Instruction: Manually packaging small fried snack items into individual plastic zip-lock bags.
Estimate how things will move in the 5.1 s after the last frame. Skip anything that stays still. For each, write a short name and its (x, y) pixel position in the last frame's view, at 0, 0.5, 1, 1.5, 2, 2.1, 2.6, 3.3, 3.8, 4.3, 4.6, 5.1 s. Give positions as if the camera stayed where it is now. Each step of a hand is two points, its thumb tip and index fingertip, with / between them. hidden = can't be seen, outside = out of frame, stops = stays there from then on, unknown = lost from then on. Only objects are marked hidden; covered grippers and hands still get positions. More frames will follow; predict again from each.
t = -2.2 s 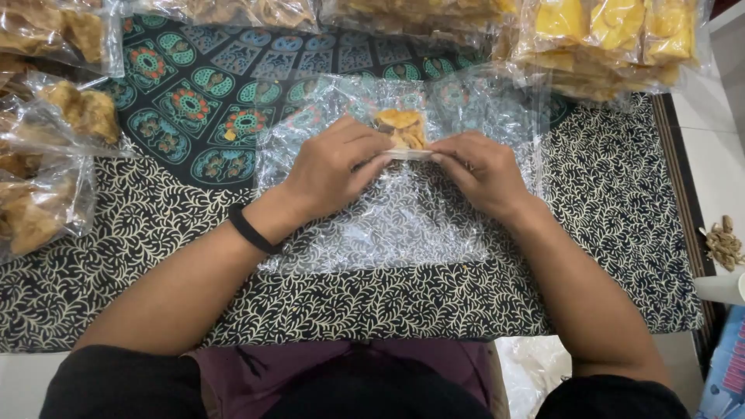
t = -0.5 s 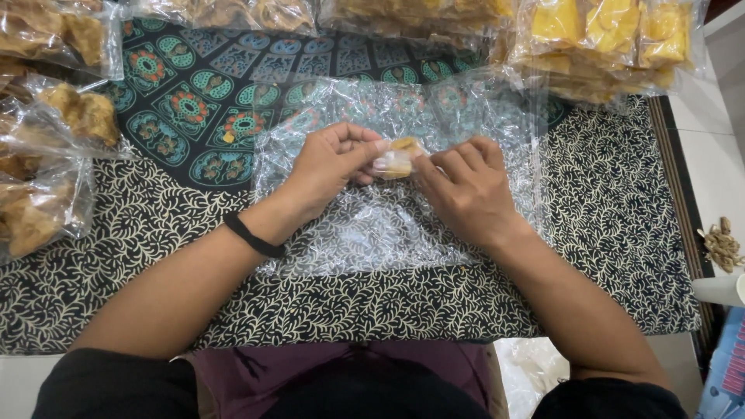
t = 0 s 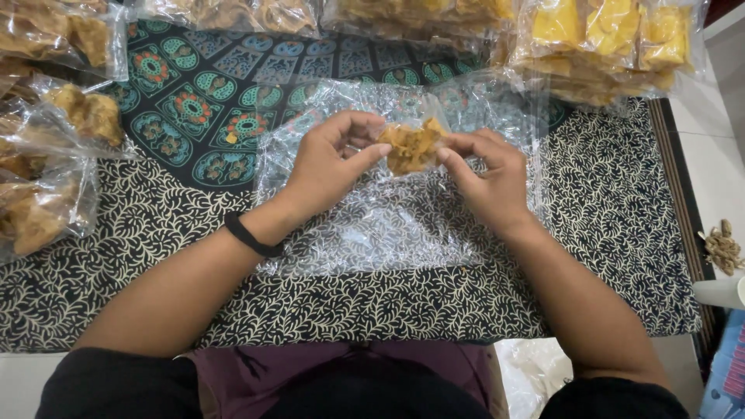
small packet of brown fried snack: (411, 147) (414, 156) (589, 61) (573, 71) (567, 99) (556, 112) (517, 176) (446, 181) (397, 169) (340, 123) (327, 118) (327, 110)
large clear plastic bag: (399, 183) (399, 183) (399, 183) (402, 177) (394, 176) (395, 175) (398, 178) (365, 186) (393, 211) (411, 218) (409, 217) (420, 214)
left hand: (385, 148)/(382, 119) (387, 151)/(383, 125) (372, 147)/(365, 135) (440, 221)/(426, 153) (422, 230)/(399, 164) (422, 230)/(399, 164) (436, 238)/(420, 167) (468, 254)/(484, 227) (497, 304)/(529, 292) (507, 330)/(534, 323) (495, 359)/(528, 294) (348, 147)/(362, 112)
right hand: (437, 152)/(441, 141) (433, 163)/(435, 155) (604, 72)/(594, 98) (578, 85)/(582, 97) (570, 124)/(591, 127) (563, 134)/(576, 139) (542, 166)/(543, 177) (475, 181)/(472, 181) (432, 174)/(427, 173) (371, 143)/(372, 148) (376, 145)/(361, 148) (356, 141)/(356, 146)

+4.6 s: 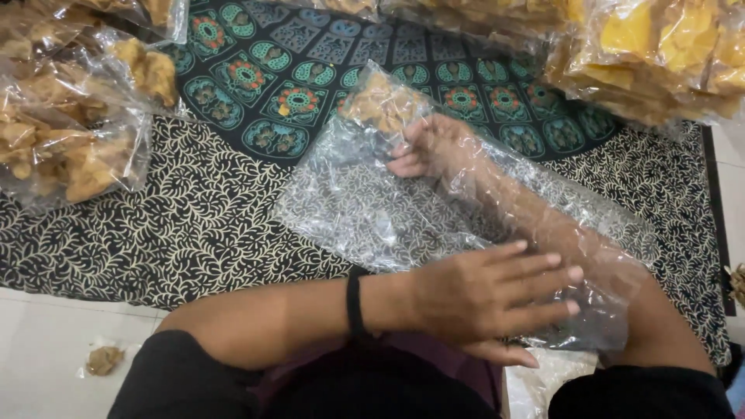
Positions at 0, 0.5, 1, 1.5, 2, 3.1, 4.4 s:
small packet of brown fried snack: (385, 106) (383, 98) (369, 90) (355, 81) (356, 84) stops
small packet of golden fried cracker: (130, 10) (130, 10) (130, 10) (130, 10) (130, 10) (130, 10) (287, 15)
large clear plastic bag: (454, 215) (462, 214) (462, 212) (456, 175) (448, 172) (443, 173) (441, 171)
left hand: (531, 368)/(576, 307) (397, 138)/(415, 104) (402, 149)/(414, 108) (388, 131)/(385, 99) (385, 131)/(377, 110) (342, 84)/(332, 59) outside
right hand: (426, 139)/(412, 140) (403, 134)/(401, 138) (443, 146)/(429, 134) (637, 100)/(571, 140) (575, 130)/(572, 139) (581, 134)/(572, 135) (584, 131)/(575, 137)

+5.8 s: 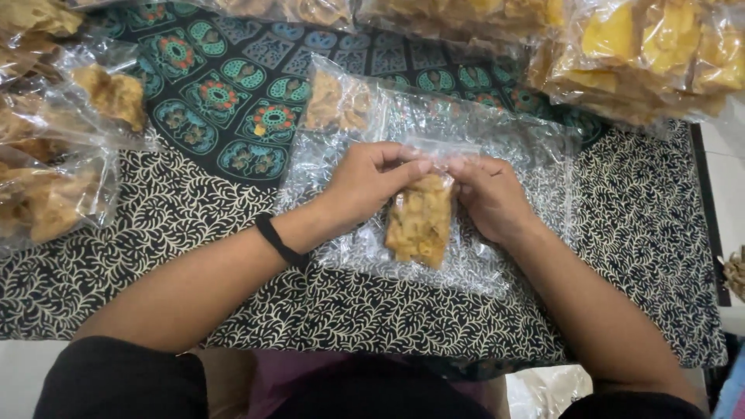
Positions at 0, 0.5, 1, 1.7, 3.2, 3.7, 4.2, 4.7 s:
small packet of golden fried cracker: (420, 215) (418, 228) (425, 229) (424, 234) (419, 241) (419, 242) (426, 235) (419, 223)
left hand: (425, 167)/(425, 158) (422, 175)/(425, 166) (423, 157)/(425, 151) (414, 155)/(429, 140) (420, 167)/(422, 171) (414, 177)/(418, 168) (415, 177)/(427, 159) (402, 165)/(420, 152)
right hand: (443, 159)/(439, 173) (436, 169)/(435, 178) (439, 169)/(435, 160) (450, 161)/(444, 148) (443, 180)/(433, 174) (437, 181)/(429, 162) (443, 173)/(440, 162) (448, 170)/(440, 152)

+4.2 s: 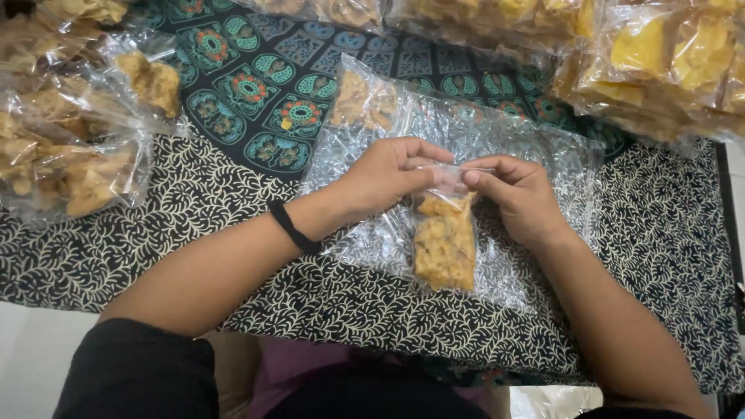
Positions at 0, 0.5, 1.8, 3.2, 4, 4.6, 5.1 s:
small packet of golden fried cracker: (445, 236) (438, 224) (441, 213) (438, 212) (455, 118) (418, 140) (424, 149)
left hand: (438, 177)/(451, 161) (426, 164)/(445, 153) (438, 190)/(447, 154) (443, 174)/(444, 157) (445, 133)/(448, 110) (478, 201)/(476, 194) (474, 207)/(483, 203)
right hand: (465, 175)/(462, 165) (470, 173)/(464, 155) (477, 168)/(475, 155) (465, 181)/(472, 165) (488, 176)/(484, 170) (478, 171)/(461, 185) (478, 168)/(473, 174)

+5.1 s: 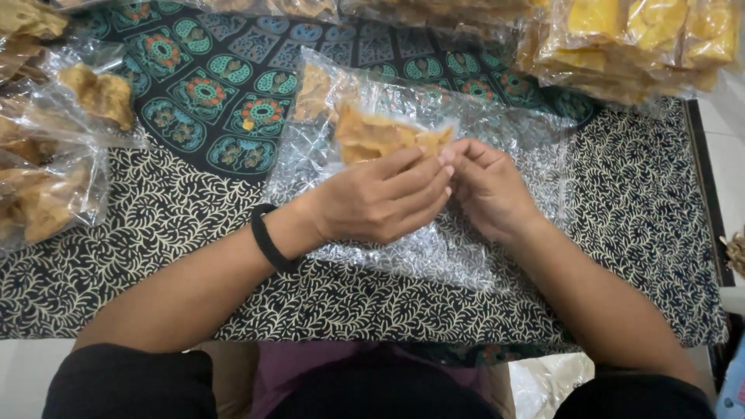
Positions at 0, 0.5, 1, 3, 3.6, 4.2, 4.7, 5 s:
small packet of golden fried cracker: (387, 139) (621, 102) (613, 152) (417, 193) (329, 158) (359, 159) (352, 151) (354, 144)
large clear plastic bag: (419, 172) (425, 176) (422, 176) (422, 167) (425, 180) (431, 184) (433, 184) (431, 176)
left hand: (439, 193)/(448, 187) (387, 137)/(373, 113) (440, 226)/(421, 206) (493, 253)/(520, 235) (495, 267)/(523, 248) (386, 167)/(398, 129) (377, 163)/(381, 123) (377, 150)/(375, 114)
right hand: (445, 152)/(441, 159) (679, 127)/(675, 139) (661, 167)/(655, 180) (516, 193)/(493, 197) (379, 169)/(377, 169) (372, 172)/(369, 173) (382, 176)/(366, 168) (427, 170)/(385, 143)

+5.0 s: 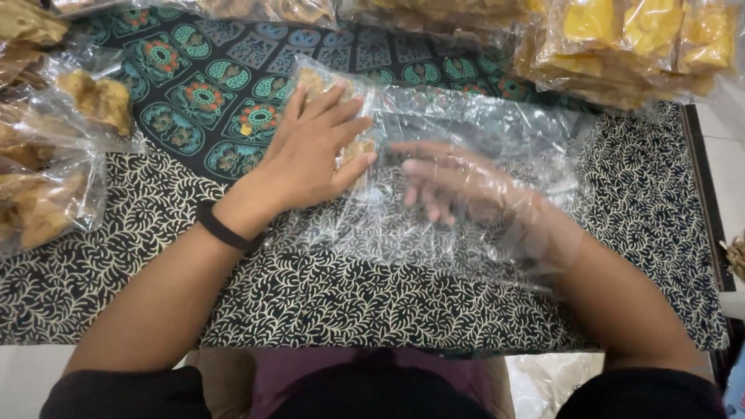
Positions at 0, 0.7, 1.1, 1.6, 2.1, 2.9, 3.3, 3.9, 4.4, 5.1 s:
small packet of golden fried cracker: (352, 149) (314, 132) (311, 130) (319, 135) (334, 137) (337, 134) (339, 133) (330, 143) stops
large clear plastic bag: (428, 180) (420, 152) (417, 153) (420, 154) (421, 152) (423, 150) (420, 151) stops
small packet of lumpy fried snack: (97, 100) (97, 100) (97, 100) (97, 100) (97, 100) (97, 100) (97, 100) (97, 100) (97, 100) (110, 84)
left hand: (374, 155)/(372, 119) (382, 159)/(374, 115) (382, 169)/(380, 115) (370, 159)/(371, 122) (369, 164)/(369, 118) (369, 163)/(368, 117) (368, 160)/(371, 116) (337, 116)/(310, 58) (92, 60)/(7, 29) (134, 84)/(66, 62)
right hand: (423, 175)/(382, 148) (581, 83)/(546, 104) (539, 118)/(537, 123) (542, 112)/(542, 119) (538, 116)/(536, 118) (539, 115)/(540, 118) (547, 118)/(541, 108) (547, 116)/(549, 103) (583, 91)/(626, 50) (573, 96)/(589, 70)

